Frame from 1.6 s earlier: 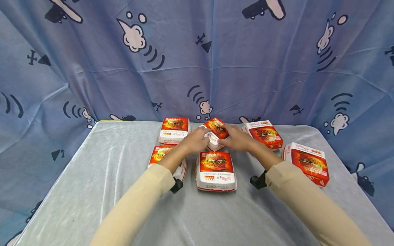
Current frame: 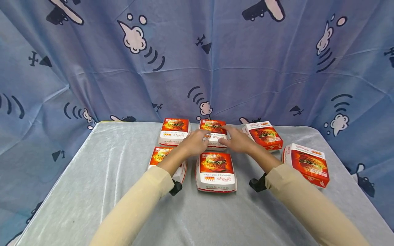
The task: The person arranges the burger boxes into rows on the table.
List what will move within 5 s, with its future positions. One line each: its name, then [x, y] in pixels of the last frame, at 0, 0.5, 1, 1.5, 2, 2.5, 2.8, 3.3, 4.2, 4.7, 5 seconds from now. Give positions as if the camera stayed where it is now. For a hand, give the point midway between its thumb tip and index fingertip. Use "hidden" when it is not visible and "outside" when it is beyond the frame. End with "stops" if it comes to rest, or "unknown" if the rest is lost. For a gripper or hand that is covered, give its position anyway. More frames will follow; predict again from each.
red and white burger box: [263, 137] [263, 137] [263, 137] [263, 137] [263, 137] [262, 137] [262, 137] [259, 138] [253, 139] stops
left hand: [217, 136] [216, 135] [216, 135] [216, 133] [224, 129] [241, 130] [248, 134] [258, 141] [260, 145] stops
right hand: [227, 133] [227, 134] [227, 134] [232, 128] [257, 120] [270, 125] [271, 128] [270, 132] [263, 134] stops

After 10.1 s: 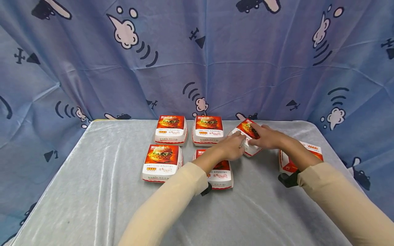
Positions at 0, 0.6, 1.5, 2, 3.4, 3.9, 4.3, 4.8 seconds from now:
left hand: [251, 141] [251, 141] [249, 143] [250, 144] [249, 139] [252, 137] [262, 147] [269, 155]
right hand: [255, 132] [258, 130] [259, 131] [259, 129] [263, 128] [297, 131] [310, 139] [306, 146]

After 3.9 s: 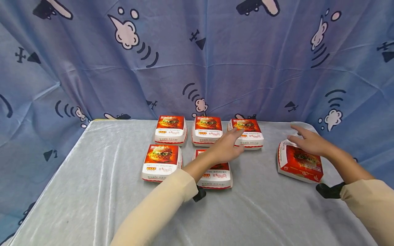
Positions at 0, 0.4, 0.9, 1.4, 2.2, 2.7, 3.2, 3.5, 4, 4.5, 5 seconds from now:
red and white burger box: [300, 161] [300, 161] [294, 161] [287, 166] [276, 169] [272, 172] stops
left hand: [251, 137] [261, 147] [268, 155] [268, 162] [270, 167] [271, 169] stops
right hand: [295, 132] [308, 140] [304, 147] [294, 151] [281, 153] [275, 156] [273, 155] [277, 155] [275, 157] [275, 156] [277, 159]

